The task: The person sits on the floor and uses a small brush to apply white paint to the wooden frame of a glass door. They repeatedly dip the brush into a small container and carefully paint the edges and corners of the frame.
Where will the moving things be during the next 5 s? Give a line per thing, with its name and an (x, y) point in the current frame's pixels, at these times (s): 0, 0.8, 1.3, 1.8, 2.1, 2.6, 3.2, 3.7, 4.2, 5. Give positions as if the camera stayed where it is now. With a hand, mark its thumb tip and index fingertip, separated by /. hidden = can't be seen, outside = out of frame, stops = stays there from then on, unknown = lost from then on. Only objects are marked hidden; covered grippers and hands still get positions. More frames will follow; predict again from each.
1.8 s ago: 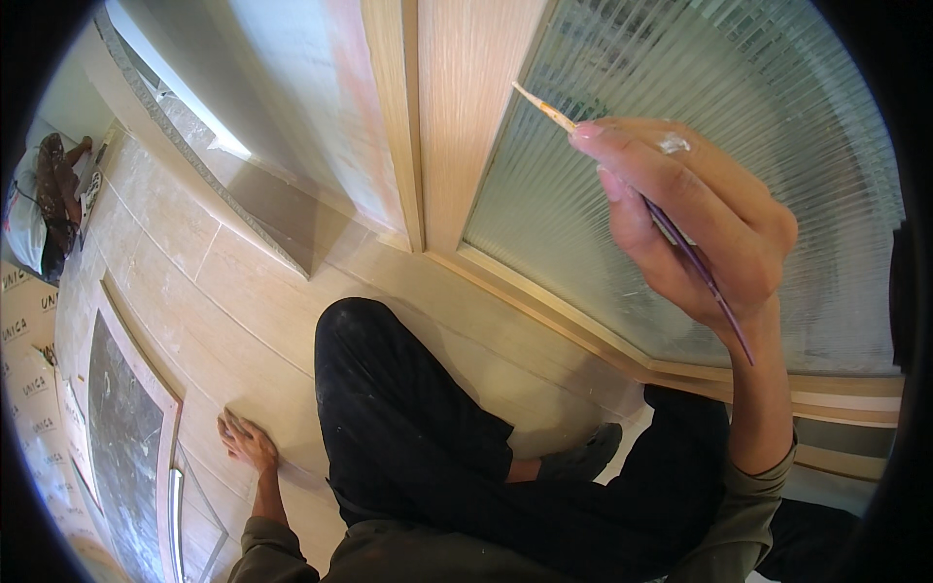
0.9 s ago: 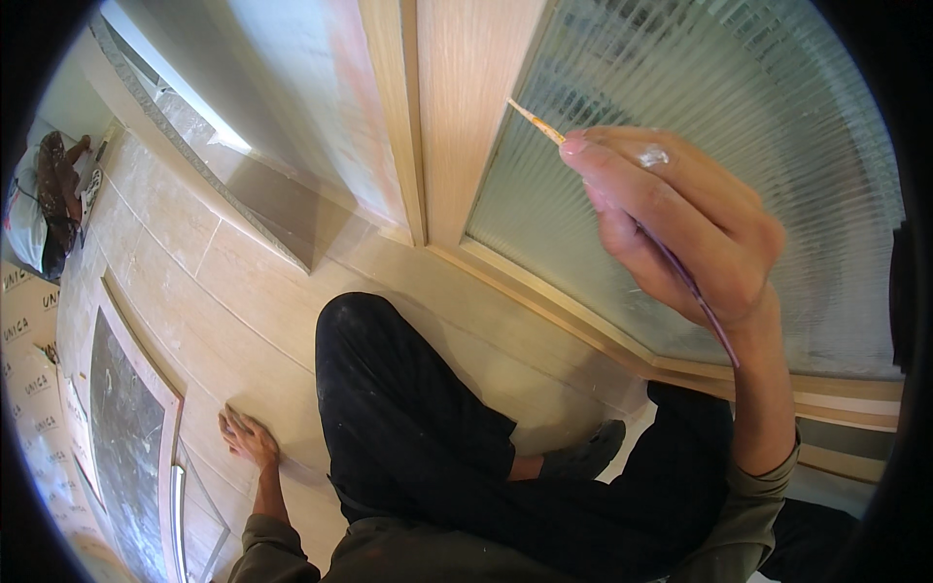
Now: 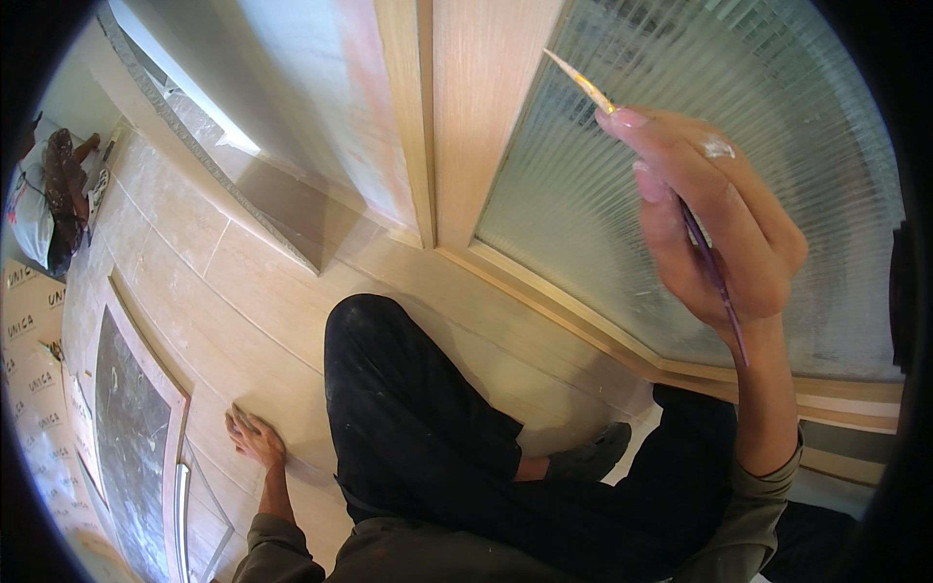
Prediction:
small paintbrush with purple handle: (674, 195) (642, 225) (634, 229) (636, 230) (659, 209) (632, 232) (633, 256) (808, 510) (787, 528) (763, 509)
left hand: (249, 415)/(232, 407) (249, 415)/(232, 405) (249, 414)/(232, 405) (249, 414)/(232, 405) (249, 415)/(232, 406) (249, 415)/(232, 405) (251, 412)/(234, 404) (270, 373)/(251, 357) (316, 247)/(315, 239) (331, 236)/(328, 230)
right hand: (652, 164)/(626, 124) (631, 185)/(593, 155) (622, 186)/(588, 157) (628, 185)/(589, 153) (646, 167)/(612, 134) (624, 185)/(588, 162) (608, 231)/(591, 202) (800, 496)/(814, 494) (789, 516)/(793, 507) (762, 500)/(761, 495)

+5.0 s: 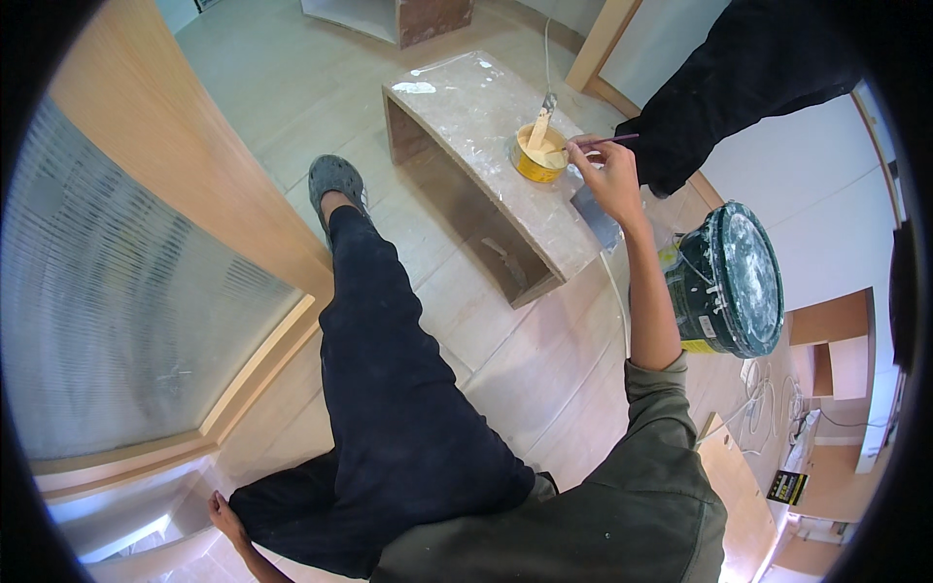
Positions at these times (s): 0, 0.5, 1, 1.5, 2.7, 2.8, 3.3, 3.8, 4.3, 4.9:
small paintbrush with purple handle: (592, 143) (587, 141) (613, 116) (160, 432) (142, 427) (136, 430) (120, 429) (118, 430) (122, 430) (127, 430)
left hand: (216, 493)/(217, 491) (216, 493)/(216, 491) (226, 511)/(228, 505) outside outside stops
right hand: (571, 147)/(571, 143) (565, 147)/(568, 144) (591, 115)/(582, 114) (164, 426)/(151, 435) (136, 420)/(126, 439) (130, 423)/(121, 441) (117, 420)/(108, 441) (117, 422)/(107, 442) (120, 423)/(111, 444) (125, 423)/(115, 441)

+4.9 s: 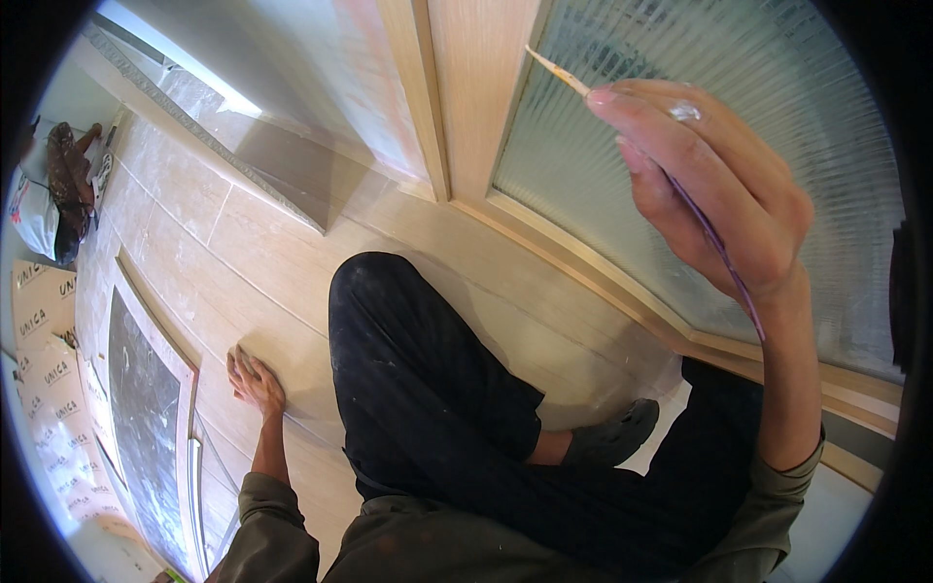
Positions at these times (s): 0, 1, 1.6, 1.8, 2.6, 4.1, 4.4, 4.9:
small paintbrush with purple handle: (669, 178) (653, 194) (661, 189) (670, 180) (682, 165) (678, 165) (667, 181) (660, 191)
right hand: (644, 140)/(614, 103) (628, 154)/(597, 121) (631, 149)/(597, 117) (640, 143)/(605, 109) (656, 125)/(623, 85) (657, 127)/(622, 91) (651, 137)/(619, 106) (639, 144)/(609, 113)

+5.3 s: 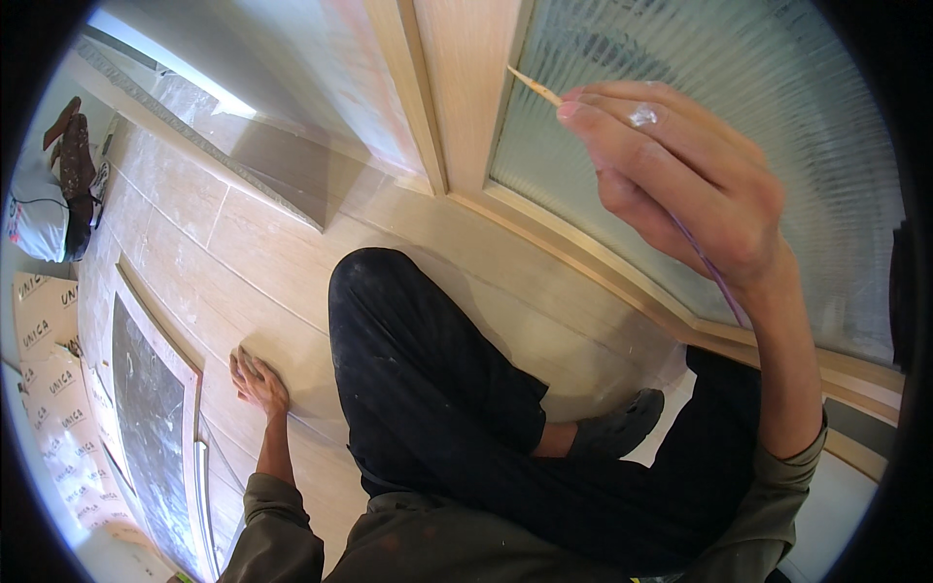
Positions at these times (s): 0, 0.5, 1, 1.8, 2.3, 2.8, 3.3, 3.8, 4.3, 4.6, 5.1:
small paintbrush with purple handle: (643, 187) (641, 183) (626, 191) (632, 187) (629, 190) (622, 193) (619, 193) (622, 202) (628, 191) (637, 178) (647, 175)
right hand: (616, 144)/(587, 120) (612, 140)/(582, 115) (603, 155)/(571, 122) (610, 145)/(580, 116) (611, 148)/(577, 120) (605, 157)/(571, 128) (604, 162)/(569, 128) (586, 170)/(563, 130) (605, 145)/(572, 117) (617, 131)/(588, 101) (630, 132)/(601, 97)

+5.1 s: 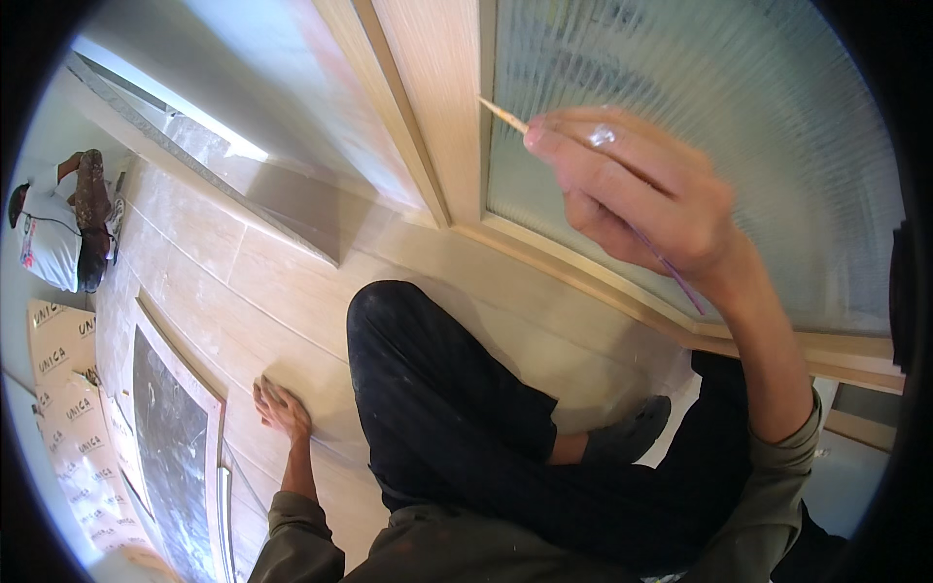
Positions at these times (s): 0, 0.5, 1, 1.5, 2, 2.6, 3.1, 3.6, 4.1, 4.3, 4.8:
small paintbrush with purple handle: (602, 198) (612, 172) (616, 162) (618, 165) (621, 138) (713, 185) hidden (843, 484) (818, 469) (815, 470) (812, 462)
right hand: (588, 162)/(553, 140) (592, 142)/(554, 110) (593, 134)/(560, 98) (590, 134)/(562, 100) (588, 117)/(562, 70) (673, 151)/(665, 97) unknown

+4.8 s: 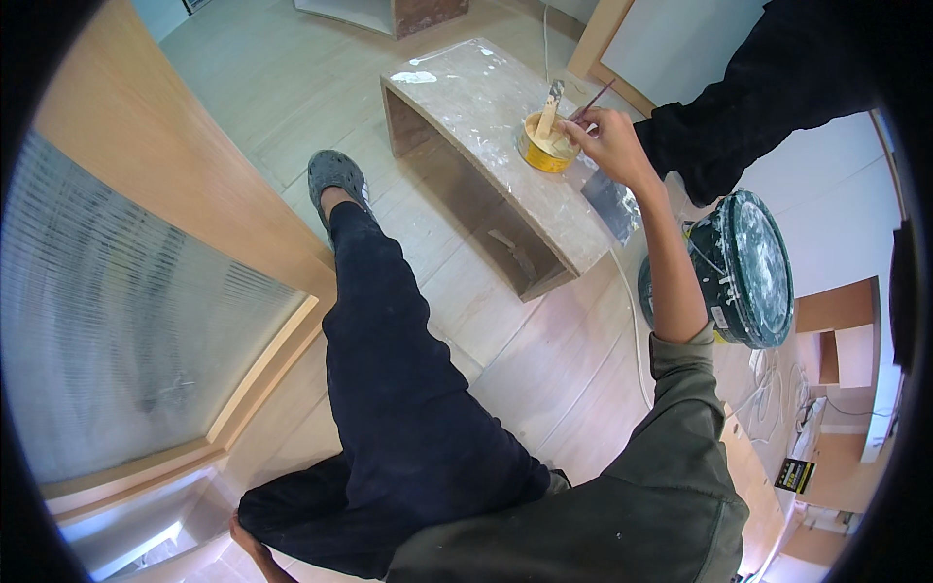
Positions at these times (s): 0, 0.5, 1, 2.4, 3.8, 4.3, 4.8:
small paintbrush with purple handle: (579, 114) (616, 90) (207, 451) (168, 441) (173, 440) (178, 435) (183, 433)
left hand: (234, 514)/(240, 505) (242, 516)/(248, 508) (316, 575)/(308, 580) outside stops
right hand: (564, 126)/(573, 127) (583, 96)/(579, 104) (215, 449)/(196, 452) (161, 440)/(153, 453) (168, 441)/(159, 453) (174, 436)/(164, 449) (180, 432)/(169, 448)

